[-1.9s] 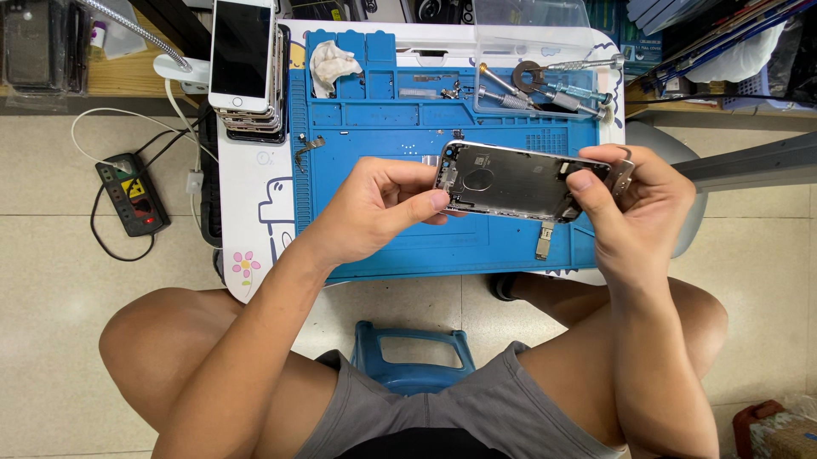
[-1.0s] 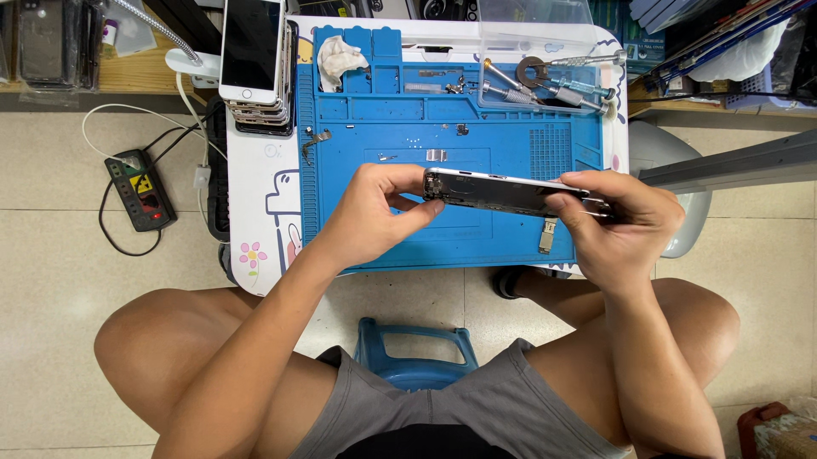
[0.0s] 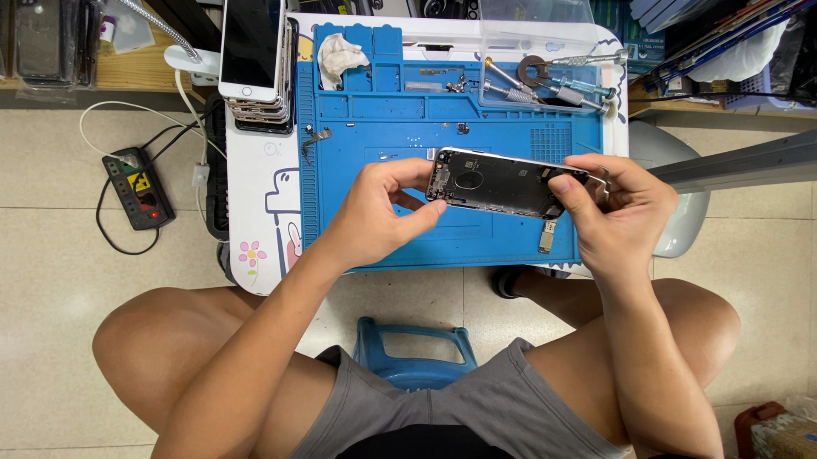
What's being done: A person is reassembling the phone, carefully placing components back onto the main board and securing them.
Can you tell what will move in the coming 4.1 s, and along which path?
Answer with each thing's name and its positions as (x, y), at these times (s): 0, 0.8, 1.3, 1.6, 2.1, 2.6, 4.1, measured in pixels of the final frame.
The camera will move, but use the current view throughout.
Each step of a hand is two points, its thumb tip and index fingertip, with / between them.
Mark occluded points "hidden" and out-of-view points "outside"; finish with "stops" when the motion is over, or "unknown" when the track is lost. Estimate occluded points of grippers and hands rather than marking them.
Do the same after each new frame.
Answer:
gray phone back housing: (507, 184) (460, 191) stops
metal tweezers: (600, 186) (516, 190) (514, 188) (549, 163) (594, 169) (587, 182) (587, 182)
blue precision screwdriver: (581, 85) (581, 85) (581, 85) (581, 85) (581, 85) (581, 85) (567, 147)
left hand: (442, 201)/(461, 176) (410, 202)/(437, 169) (415, 198)/(431, 183) (412, 200)/(428, 186) (413, 198)/(423, 190) (413, 199)/(430, 187) (411, 196)/(433, 182)
right hand: (553, 175)/(570, 163) (495, 193)/(499, 182) (495, 194)/(498, 182) (520, 177)/(531, 151) (592, 177)/(594, 167) (633, 111)/(629, 111) (565, 141)/(564, 136)

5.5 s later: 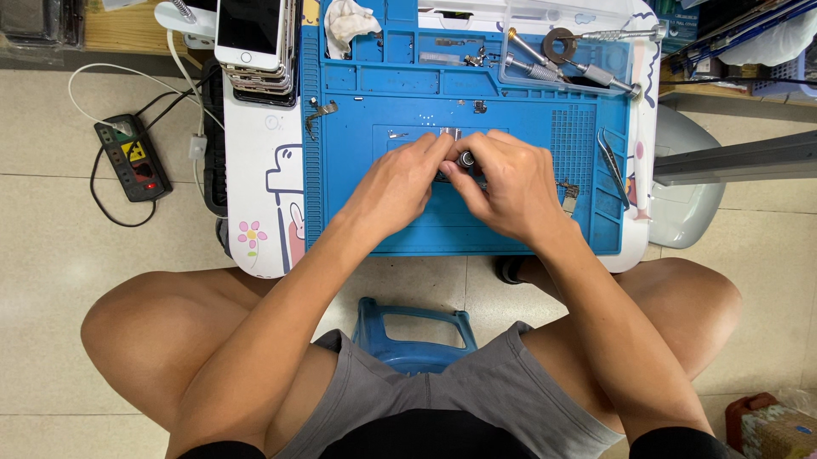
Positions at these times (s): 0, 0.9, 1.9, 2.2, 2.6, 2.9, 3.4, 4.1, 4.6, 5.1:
left hand: (422, 178)/(447, 155) (422, 178)/(446, 155) (430, 173)/(432, 173) (434, 172)/(434, 170) (435, 171)/(434, 172) (431, 176)/(431, 176) (426, 173)/(429, 173) (427, 173)/(434, 172) (426, 175)/(431, 171) (426, 173)/(435, 166)
right hand: (452, 161)/(455, 160) (452, 160)/(455, 161) (447, 150)/(441, 146) (444, 150)/(439, 146) (445, 149)/(439, 142) (440, 151)/(441, 147) (451, 149)/(440, 144) (448, 156)/(441, 148) (442, 153)/(436, 146) (444, 151)/(439, 141)

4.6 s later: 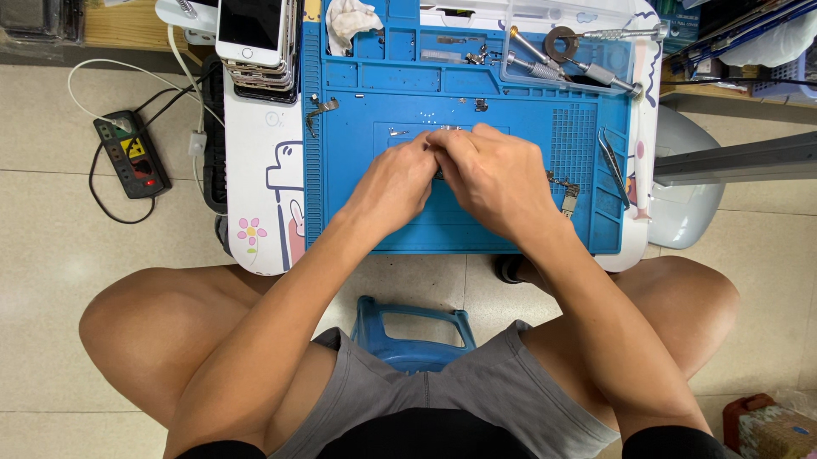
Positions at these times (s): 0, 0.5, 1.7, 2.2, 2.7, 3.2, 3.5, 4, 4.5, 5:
gray phone back housing: hidden hidden hidden (440, 174) (462, 170) (473, 169) (474, 160) (512, 160) (521, 177) (494, 190)
blue precision screwdriver: hidden hidden hidden hidden (504, 163) (529, 152) (512, 154) (585, 172) (600, 184) (557, 198)
left hand: (425, 172)/(430, 168) (426, 171)/(435, 163) (423, 171)/(431, 164) (422, 172)/(431, 167) (420, 169)/(445, 148) (423, 182)/(444, 152) (430, 175)/(449, 147) (478, 170)/(482, 143) (479, 177)/(487, 164) (451, 162)/(463, 159)
right hand: (441, 150)/(435, 142) (444, 147)/(438, 138) (452, 150)/(439, 137) (449, 153)/(442, 141) (477, 165)/(476, 142) (499, 161)/(501, 140) (504, 149)/(504, 153) (559, 155)/(554, 163) (555, 171)/(560, 187) (517, 192)/(527, 206)

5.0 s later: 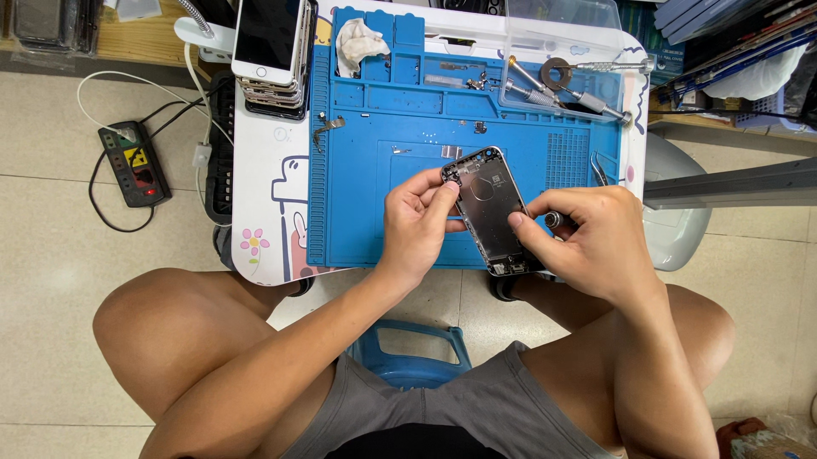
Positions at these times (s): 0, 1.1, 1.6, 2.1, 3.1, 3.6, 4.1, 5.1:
gray phone back housing: (494, 212) (504, 239) (503, 240) (503, 240) (464, 222) (461, 223) (461, 225) (464, 230)
blue precision screwdriver: (554, 221) (541, 203) (539, 202) (537, 200) (503, 184) (503, 184) (502, 190) (508, 193)
left hand: (454, 184)/(465, 181) (470, 207)/(483, 202) (471, 209)/(485, 201) (466, 209)/(478, 202) (439, 181)/(451, 157) (437, 180)/(450, 158) (438, 182)/(449, 163) (441, 188)/(454, 170)
right hand: (517, 214)/(526, 228) (556, 180)/(547, 200) (553, 178)/(545, 201) (547, 171)/(559, 186) (534, 178)/(514, 170) (524, 181)/(519, 157) (527, 185)/(508, 166) (534, 185)/(517, 171)

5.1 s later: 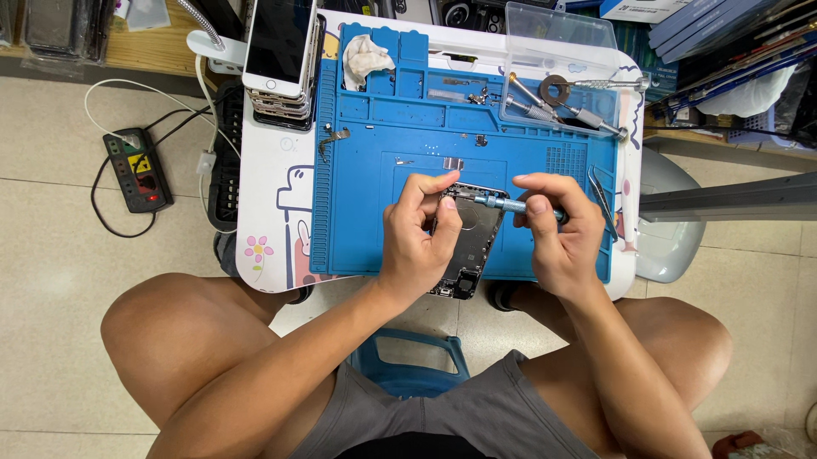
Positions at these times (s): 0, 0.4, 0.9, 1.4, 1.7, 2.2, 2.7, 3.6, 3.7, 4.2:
gray phone back housing: (467, 240) (468, 233) (469, 234) (467, 233) (468, 233) (467, 233) (469, 235) (479, 223) (481, 224) (512, 237)
blue precision screwdriver: (511, 205) (509, 202) (510, 201) (507, 202) (508, 203) (507, 202) (508, 203) (553, 188) (536, 200) (536, 194)
left hand: (446, 199)/(458, 182) (444, 191)/(458, 173) (445, 192)/(459, 174) (444, 191)/(457, 174) (446, 191)/(459, 173) (444, 189)/(457, 171) (445, 191)/(459, 175) (449, 187)/(461, 167) (451, 188)/(462, 167) (478, 195)/(494, 167)
right hand: (536, 198)/(519, 184) (536, 198)/(518, 183) (531, 197)/(522, 181) (532, 199)/(512, 186) (533, 199)/(511, 182) (523, 202)/(512, 180) (522, 197)/(512, 178) (532, 189)/(521, 180) (499, 203)/(500, 192) (510, 190)/(503, 203)

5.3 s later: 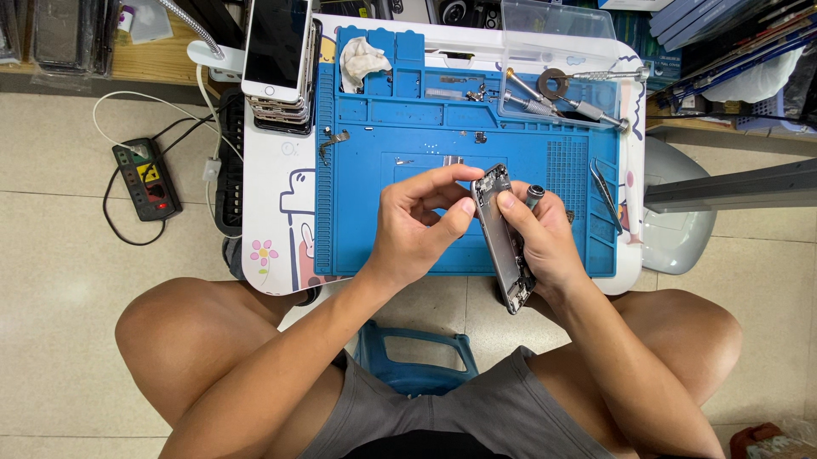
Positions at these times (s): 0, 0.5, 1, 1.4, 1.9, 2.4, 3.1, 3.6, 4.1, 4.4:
gray phone back housing: (503, 238) (515, 215) (529, 244) (532, 283) (504, 257) (506, 258) (499, 248) (498, 249) (493, 250) (499, 236)
blue precision screwdriver: (532, 198) (568, 209) (578, 276) (560, 327) (534, 309) (534, 315) (534, 303) (532, 307) (530, 300) (524, 257)
left hand: (475, 202)/(481, 172) (473, 195)/(474, 181) (493, 236)/(484, 225) (511, 289)/(500, 287) (492, 271)/(491, 282) (493, 277)/(494, 284) (470, 265)/(476, 267) (471, 280)/(471, 263) (467, 277)/(465, 262) (458, 235)/(455, 237)
right hand: (500, 194)/(499, 212) (530, 183)/(531, 193) (549, 231)/(555, 242) (529, 289)/(546, 282) (516, 286)/(529, 263) (517, 288)/(530, 264) (511, 275)/(525, 258) (537, 268)/(525, 260) (520, 265)/(516, 252) (489, 221)/(495, 229)

